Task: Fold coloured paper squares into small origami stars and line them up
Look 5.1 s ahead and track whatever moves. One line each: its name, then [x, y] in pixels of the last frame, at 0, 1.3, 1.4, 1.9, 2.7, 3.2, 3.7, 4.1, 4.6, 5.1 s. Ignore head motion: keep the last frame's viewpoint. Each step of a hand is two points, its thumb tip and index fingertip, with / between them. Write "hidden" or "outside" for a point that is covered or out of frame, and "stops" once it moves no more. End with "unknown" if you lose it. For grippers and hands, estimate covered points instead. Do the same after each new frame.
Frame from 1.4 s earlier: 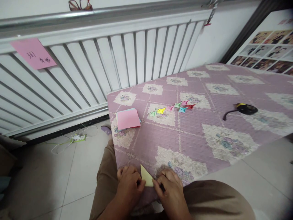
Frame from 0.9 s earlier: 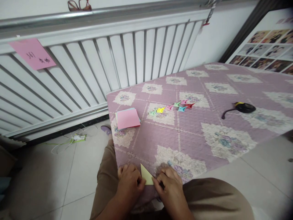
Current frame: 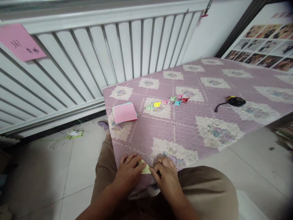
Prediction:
pale yellow origami paper: [146, 169] [141, 171] [142, 170] [143, 165] [144, 167] [145, 166] [142, 172] [142, 178] [145, 171] [143, 168]
left hand: [139, 169]/[145, 165] [141, 182]/[144, 161] [142, 186]/[143, 162] [136, 198]/[146, 171] [127, 191]/[143, 173] [129, 188]/[140, 173] [132, 181]/[138, 168] [131, 187]/[141, 186] [136, 183]/[139, 167] [140, 171]/[144, 168]
right hand: [152, 167]/[156, 172] [142, 183]/[141, 166] [143, 182]/[142, 166] [154, 186]/[147, 171] [158, 187]/[152, 171] [153, 174]/[151, 164] [150, 178]/[147, 178] [147, 178]/[148, 176] [146, 175]/[142, 172] [139, 179]/[138, 173]

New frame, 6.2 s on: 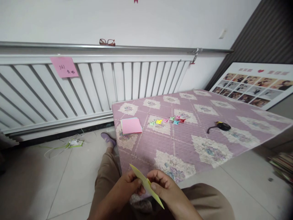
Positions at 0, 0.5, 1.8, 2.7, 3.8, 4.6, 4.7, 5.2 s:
right hand: [150, 182]/[147, 182] [148, 182]/[146, 184] [148, 183]/[145, 184] [148, 184]/[145, 184] [147, 171]/[147, 176] [146, 176]/[146, 177] [146, 176]/[147, 177] [148, 173]/[148, 176]

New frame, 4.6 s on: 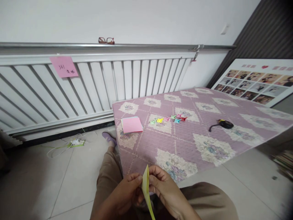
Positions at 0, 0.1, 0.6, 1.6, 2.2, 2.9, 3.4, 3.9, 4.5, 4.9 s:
pale yellow origami paper: [146, 187] [145, 187] [147, 185] [147, 178] [144, 190] [149, 193] [152, 191] [153, 190] [155, 193] [155, 178]
left hand: [145, 176]/[145, 184] [145, 176]/[145, 184] [145, 176]/[146, 184] [144, 173]/[143, 173] [145, 178]/[146, 175] [147, 187]/[159, 180] [147, 194]/[155, 198] unknown
right hand: [147, 175]/[147, 176] [147, 175]/[147, 176] [149, 172]/[149, 175] [151, 177]/[153, 181] [149, 190]/[142, 191] [152, 193]/[147, 196] [156, 192]/[153, 196] [160, 193]/[155, 197] [156, 194]/[150, 195] [160, 192]/[156, 193]

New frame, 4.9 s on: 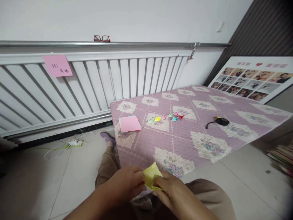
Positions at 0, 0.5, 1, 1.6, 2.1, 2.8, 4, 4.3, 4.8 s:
pale yellow origami paper: [152, 176] [155, 171] [153, 169] [151, 173] [154, 172] [153, 173] [151, 163] [151, 158] [150, 158]
left hand: [142, 185]/[142, 187] [148, 174]/[146, 156] [151, 179]/[152, 178] [151, 182]/[152, 176] [150, 181]/[148, 185] [151, 180]/[147, 188] [147, 174]/[146, 181] [147, 172]/[150, 170] [150, 177]/[153, 169]
right hand: [157, 190]/[153, 192] [153, 175]/[151, 178] [153, 175]/[151, 178] [151, 181]/[148, 175] [153, 176]/[151, 178] [155, 170]/[156, 174] [152, 154]/[154, 160] [152, 151]/[153, 156] [151, 151]/[153, 156]

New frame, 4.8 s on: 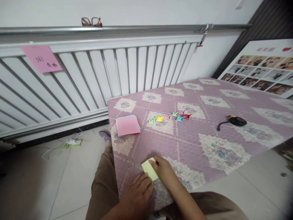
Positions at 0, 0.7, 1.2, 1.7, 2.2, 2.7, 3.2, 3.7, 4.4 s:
left hand: [150, 193]/[154, 183] [152, 197]/[154, 179] [152, 197]/[154, 179] [148, 194]/[152, 178] [139, 189]/[149, 176] [138, 194]/[153, 182] [139, 194]/[152, 181] [141, 195]/[152, 181] [142, 176]/[143, 167]
right hand: [151, 160]/[153, 167] [151, 160]/[153, 167] [161, 162]/[159, 158] [157, 184]/[149, 177] [150, 192]/[148, 178] [160, 188]/[160, 171] [148, 185]/[147, 164] [147, 194]/[146, 169] [157, 172]/[159, 172]

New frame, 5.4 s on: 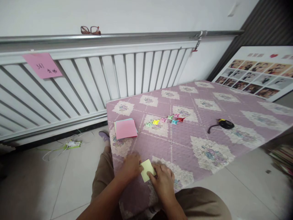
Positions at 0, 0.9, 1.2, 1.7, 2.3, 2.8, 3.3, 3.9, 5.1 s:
left hand: [140, 168]/[140, 164] [140, 166]/[141, 166] [140, 166]/[140, 166] [140, 166]/[140, 167] [140, 167]/[140, 169] [138, 169]/[140, 170] [138, 170]/[140, 170] [138, 174]/[143, 171] [140, 177]/[142, 173]
right hand: [151, 172]/[152, 165] [151, 172]/[152, 164] [152, 172]/[152, 162] [153, 171]/[151, 169] [153, 172]/[151, 174] [153, 174]/[150, 174] [153, 175]/[149, 173] [153, 175]/[149, 174] [145, 179]/[142, 171]

